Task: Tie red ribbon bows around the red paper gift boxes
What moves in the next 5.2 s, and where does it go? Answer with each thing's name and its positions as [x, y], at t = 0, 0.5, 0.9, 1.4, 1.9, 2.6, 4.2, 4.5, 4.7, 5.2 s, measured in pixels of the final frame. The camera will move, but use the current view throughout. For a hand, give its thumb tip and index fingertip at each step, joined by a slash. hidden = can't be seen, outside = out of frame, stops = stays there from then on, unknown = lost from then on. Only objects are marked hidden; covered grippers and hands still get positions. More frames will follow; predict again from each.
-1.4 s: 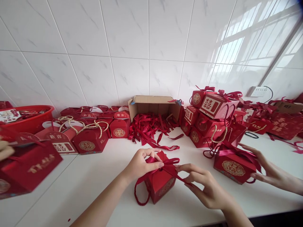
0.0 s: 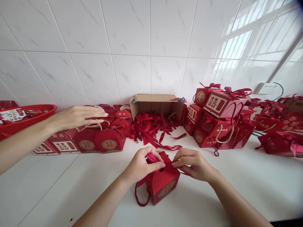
red satin ribbon: [167, 165] [167, 165] [165, 164] [166, 164] [167, 165] [161, 161] [154, 167] [157, 162] stops
left hand: [166, 164]/[162, 163] [165, 167]/[157, 164] [164, 168]/[156, 166] [166, 166]/[159, 166] [166, 167]/[160, 166] [161, 165]/[156, 149] [144, 179]/[135, 192] [146, 155]/[147, 150] [150, 160]/[153, 151] [146, 162]/[149, 152]
right hand: [178, 163]/[173, 169] [180, 161]/[177, 167] [176, 160]/[174, 163] [172, 155]/[169, 155] [190, 182]/[185, 175] [171, 159]/[171, 163] [158, 164]/[162, 168] [169, 165]/[165, 155] [170, 167]/[163, 159] [172, 164]/[160, 161]

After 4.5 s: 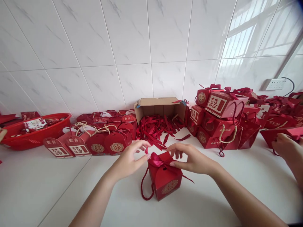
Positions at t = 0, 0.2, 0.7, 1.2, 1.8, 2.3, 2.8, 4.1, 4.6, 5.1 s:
red paper gift box: [165, 178] [166, 180] [165, 181] [165, 181] [167, 181] [166, 182] [164, 182] [163, 180] [163, 180] [206, 188]
red satin ribbon: [160, 162] [161, 161] [161, 161] [156, 161] [158, 161] [159, 160] [161, 159] [162, 160] [161, 162] [196, 172]
left hand: [150, 155]/[151, 151] [154, 160]/[157, 152] [150, 162]/[153, 153] [151, 166]/[154, 148] [158, 163]/[153, 163] [161, 166]/[161, 160] [165, 162]/[159, 160] [165, 164]/[156, 161] [162, 163]/[158, 158] [158, 158]/[153, 144]
right hand: [171, 165]/[167, 156] [173, 166]/[166, 160] [175, 164]/[163, 161] [175, 166]/[161, 165] [175, 165]/[160, 165] [176, 163]/[162, 162] [169, 161]/[177, 165] [172, 157]/[183, 163] [178, 169]/[170, 149] [216, 194]/[216, 159]

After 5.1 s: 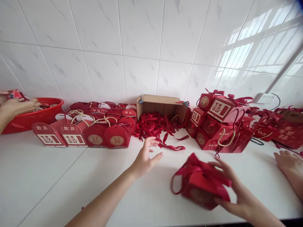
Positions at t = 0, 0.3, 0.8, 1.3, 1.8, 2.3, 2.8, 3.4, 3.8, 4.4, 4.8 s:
red paper gift box: [201, 186] [264, 160] stops
red satin ribbon: [201, 169] [267, 144] stops
red paper gift box: [118, 136] [118, 136] [118, 136] [133, 138] [141, 140] [142, 140] [143, 140] [153, 150] [153, 150] [153, 149] [154, 148]
left hand: [162, 154]/[157, 140] [149, 148]/[147, 133] [126, 131]/[111, 120] [136, 137]/[125, 124] [144, 139]/[136, 129] [144, 138]/[135, 127] [144, 140]/[136, 128] [148, 149]/[147, 136] [152, 147]/[148, 137] [148, 143]/[146, 137] [147, 139]/[144, 135]
right hand: [216, 191]/[217, 159] [221, 164]/[247, 147] [162, 147]/[163, 131] [165, 151]/[159, 136] [169, 150]/[165, 155] [169, 153]/[167, 158] [168, 155]/[167, 160] [170, 153]/[167, 157] [169, 153]/[167, 157] [167, 141]/[163, 140] [179, 142]/[176, 145]

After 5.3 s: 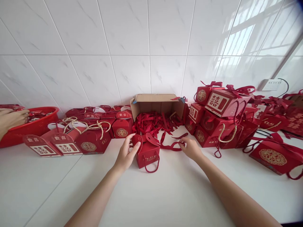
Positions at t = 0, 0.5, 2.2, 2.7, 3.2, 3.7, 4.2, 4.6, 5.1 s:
red paper gift box: [147, 151] [153, 155] [153, 155] [153, 155] [153, 156] [155, 158] [157, 159] stops
red satin ribbon: [170, 146] [176, 127] [170, 123] [181, 122] [184, 141] [187, 160] [188, 160] [187, 161] [186, 162]
left hand: [138, 141]/[136, 135] [144, 129]/[147, 125] [121, 118]/[111, 128] [130, 126]/[119, 135] [145, 148]/[148, 147] [154, 151]/[156, 145] [157, 153]/[158, 148] [158, 148]/[160, 147] [160, 146]/[159, 149]
right hand: [180, 144]/[180, 144] [173, 115]/[174, 118] [207, 115]/[214, 128] unknown

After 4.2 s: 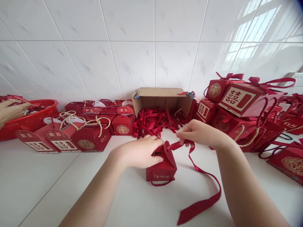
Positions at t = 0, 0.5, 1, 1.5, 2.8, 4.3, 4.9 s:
red paper gift box: [161, 163] [161, 164] [161, 164] [162, 164] [159, 156] [166, 164] [167, 164]
red satin ribbon: [201, 171] [199, 172] [198, 173] [199, 172] [181, 148] [184, 171] [185, 170]
left hand: [162, 158]/[163, 151] [164, 152]/[165, 150] [165, 150]/[164, 152] [167, 147]/[167, 153] [146, 147]/[143, 153] [158, 142]/[159, 139] [157, 142]/[159, 137]
right hand: [176, 135]/[183, 148] [177, 137]/[182, 148] [178, 136]/[184, 146] [176, 135]/[180, 147] [245, 91]/[235, 92] [166, 138]/[169, 149] [169, 134]/[172, 146]

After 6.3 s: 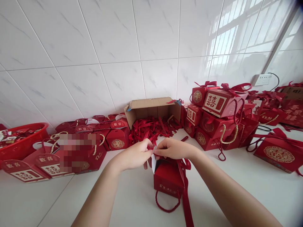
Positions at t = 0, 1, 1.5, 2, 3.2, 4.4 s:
red paper gift box: [169, 177] [165, 173] [162, 176] [154, 179] [160, 179] [157, 189]
red satin ribbon: [185, 177] [168, 159] [162, 163] [160, 163] [159, 162] [166, 156]
left hand: [153, 151]/[153, 152] [154, 154]/[150, 154] [144, 157]/[143, 154] [142, 163]/[140, 165] [129, 154]/[119, 157] [119, 121]/[118, 114]
right hand: [155, 152]/[159, 161] [176, 165]/[175, 158] [178, 165]/[173, 160] [175, 166]/[167, 163] [186, 124]/[189, 134] [189, 121]/[173, 114]

